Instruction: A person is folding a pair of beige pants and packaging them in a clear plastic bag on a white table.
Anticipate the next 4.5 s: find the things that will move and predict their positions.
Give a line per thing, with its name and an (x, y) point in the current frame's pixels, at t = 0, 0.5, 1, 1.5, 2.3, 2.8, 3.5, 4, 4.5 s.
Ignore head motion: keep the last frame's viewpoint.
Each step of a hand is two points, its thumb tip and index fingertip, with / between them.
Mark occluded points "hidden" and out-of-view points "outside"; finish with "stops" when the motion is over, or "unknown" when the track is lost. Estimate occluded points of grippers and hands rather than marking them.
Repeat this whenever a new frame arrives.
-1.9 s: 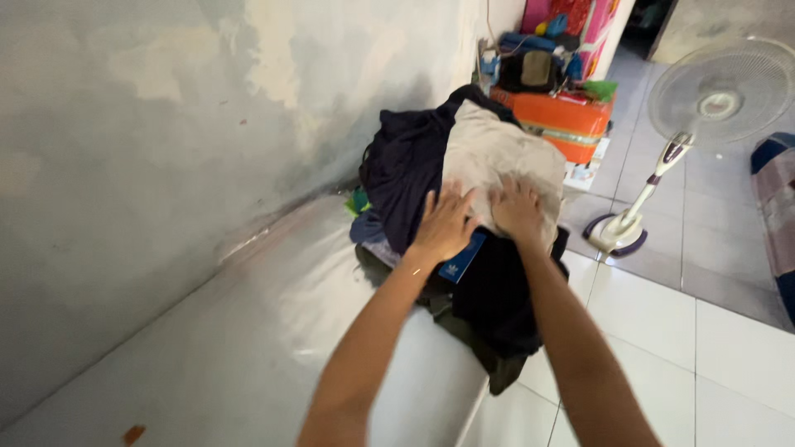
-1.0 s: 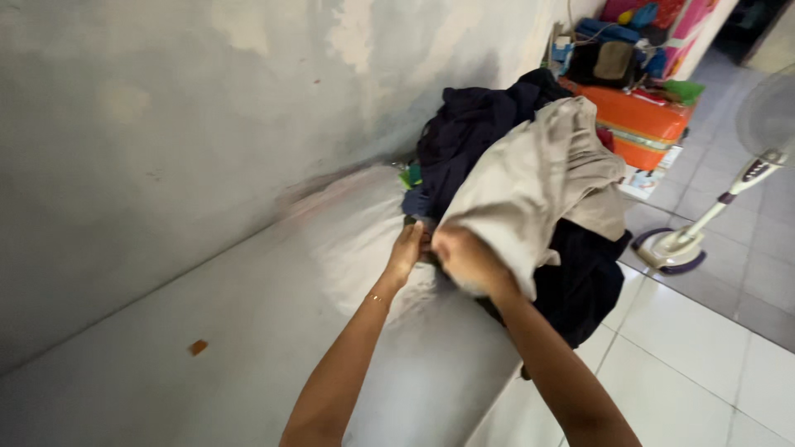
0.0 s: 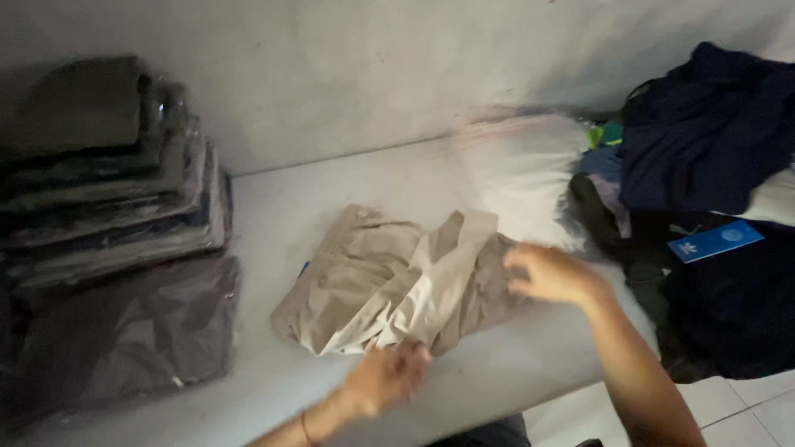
beige shorts with red logo: (404, 283) (409, 290) (405, 294) (400, 300) (416, 281) (417, 283) (445, 307) (438, 304) (434, 301)
left hand: (424, 355)/(420, 376) (349, 285)/(315, 279) (277, 280)/(293, 287) (275, 302)/(274, 288) (278, 334)/(231, 286) (258, 351)/(281, 338) (294, 312)/(273, 309) (288, 289)/(265, 279) (269, 266)/(245, 260)
right hand: (512, 285)/(503, 268) (464, 258)/(447, 238) (553, 253)/(543, 242) (486, 216)/(515, 192) (549, 276)/(532, 228) (572, 276)/(557, 271) (507, 206)/(524, 189) (522, 234)/(548, 219) (553, 280)/(575, 256)

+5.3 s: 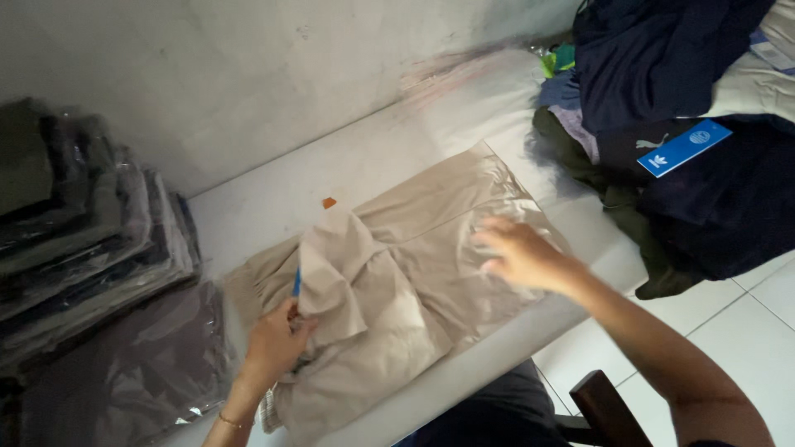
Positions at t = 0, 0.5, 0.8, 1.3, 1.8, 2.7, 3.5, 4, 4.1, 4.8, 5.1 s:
left hand: (314, 322)/(298, 295) (298, 296)/(318, 272) (451, 351)/(443, 347) (562, 315)/(559, 271) (458, 235)/(451, 228) (361, 199)/(345, 214) (342, 212)/(344, 212) (342, 212)/(340, 208) (342, 212)/(340, 208) (315, 230)/(314, 229) (313, 226)/(309, 221)
right hand: (487, 267)/(475, 239) (549, 255)/(561, 248) (577, 241)/(584, 240) (477, 154)/(487, 151) (441, 192)/(439, 171) (431, 224)/(418, 203) (454, 194)/(453, 172) (465, 181)/(471, 159) (454, 191)/(457, 174) (478, 244)/(471, 211) (502, 251)/(494, 220)

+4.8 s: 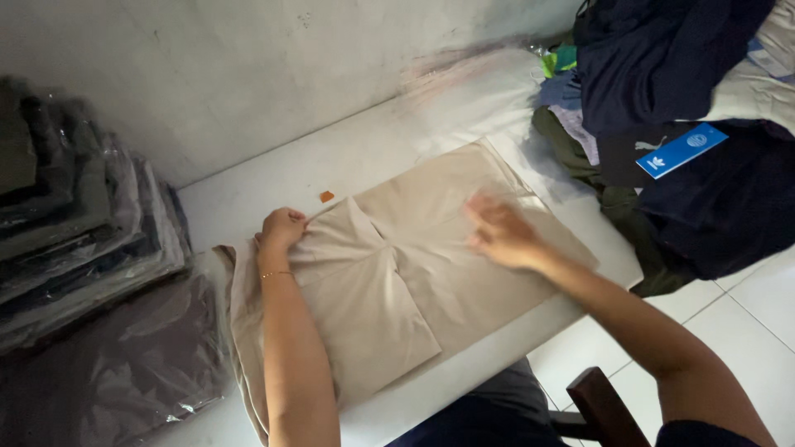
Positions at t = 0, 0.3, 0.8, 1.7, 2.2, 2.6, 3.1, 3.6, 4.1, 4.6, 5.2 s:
beige shorts with red logo: (404, 271) (403, 267) (405, 267) (408, 266) (409, 267) (403, 273) (405, 268) (418, 267) (426, 253) (439, 243) (415, 261)
left hand: (306, 222)/(304, 221) (303, 218)/(299, 214) (299, 211)/(288, 211) (240, 254)/(219, 254) (235, 253)/(211, 258) (217, 249)/(197, 243) (237, 213)/(242, 195) (471, 160)/(480, 126) (470, 154)/(465, 138) (476, 146)/(468, 136) (372, 202)/(373, 191)
right hand: (471, 238)/(464, 205) (494, 245)/(487, 214) (538, 227)/(544, 195) (313, 283)/(305, 263) (405, 175)/(413, 121) (297, 439)/(277, 409) (385, 284)/(391, 275) (579, 250)/(584, 245) (548, 249)/(558, 233) (514, 245)/(536, 211) (447, 180)/(450, 156)

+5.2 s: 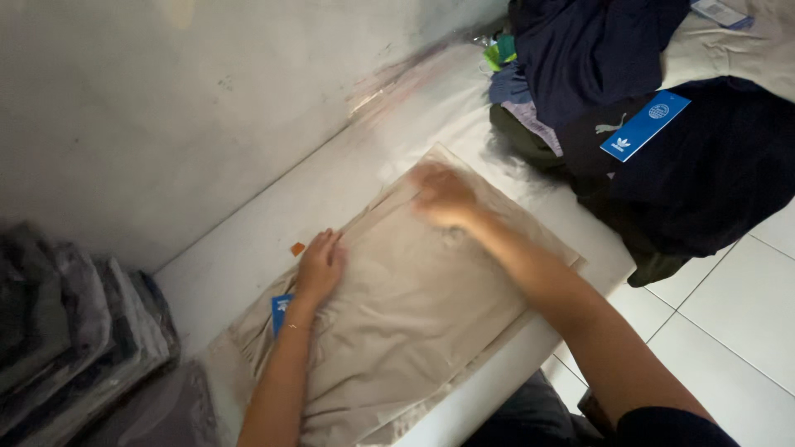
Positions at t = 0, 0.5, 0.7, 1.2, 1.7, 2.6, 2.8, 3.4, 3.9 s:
beige shorts with red logo: (397, 296) (394, 301) (400, 297) (418, 284) (383, 314) (375, 331) (371, 330) (376, 311) (305, 364)
left hand: (340, 247)/(340, 233) (335, 246)/(332, 239) (350, 240)/(345, 230) (449, 165)/(433, 152) (366, 175)/(377, 165) (427, 203)/(422, 185) (404, 197)/(397, 176) (372, 184)/(360, 177) (216, 272)/(225, 265)
right hand: (411, 206)/(410, 179) (413, 235)/(408, 212) (485, 198)/(497, 168) (560, 259)/(575, 245) (500, 310)/(500, 298) (452, 335)/(436, 291) (474, 340)/(463, 291) (505, 306)/(523, 272) outside

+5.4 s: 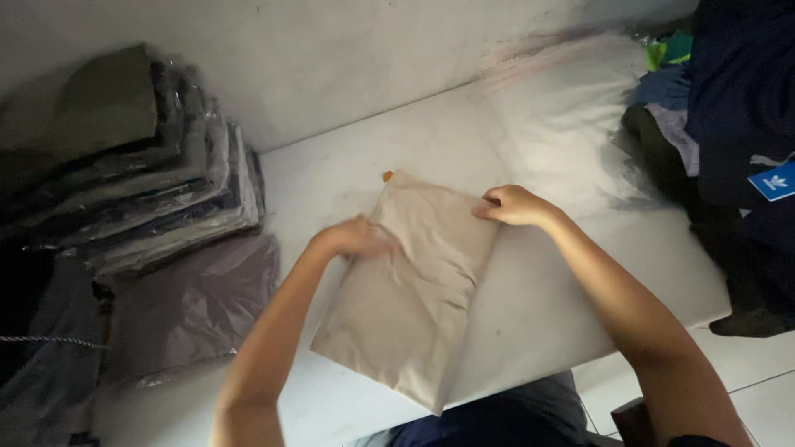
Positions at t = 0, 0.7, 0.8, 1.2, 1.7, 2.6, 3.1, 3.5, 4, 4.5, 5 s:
beige shorts with red logo: (410, 286) (413, 245) (415, 243) (412, 237) (414, 248) (421, 245) stops
left hand: (394, 243)/(364, 219) (395, 295)/(387, 276) (394, 327)/(385, 311) (368, 344)/(379, 328) (387, 303)/(384, 278) (398, 251)/(378, 220) (404, 256)/(383, 221) (473, 237)/(458, 202) (485, 267)/(464, 210) unknown
right hand: (477, 212)/(482, 205) (515, 236)/(530, 229) (524, 244)/(537, 235) (526, 240)/(541, 233) (486, 233)/(483, 194) (457, 161)/(465, 150) (492, 181)/(505, 181) (509, 230)/(520, 221) (532, 250)/(527, 227) (531, 234)/(538, 230) (464, 165)/(470, 165)

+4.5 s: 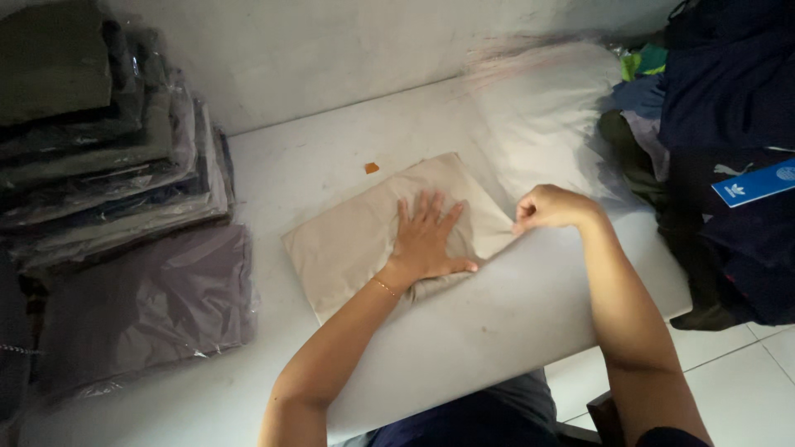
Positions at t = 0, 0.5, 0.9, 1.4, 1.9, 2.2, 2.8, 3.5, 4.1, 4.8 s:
right hand: (516, 230)/(522, 226) (448, 158)/(454, 159) (425, 202)/(423, 179) (429, 213)/(424, 186) (429, 216)/(424, 188) (430, 216)/(425, 188) (413, 238)/(401, 214) (443, 197)/(461, 180) (512, 219)/(496, 215) (474, 256)/(476, 250)

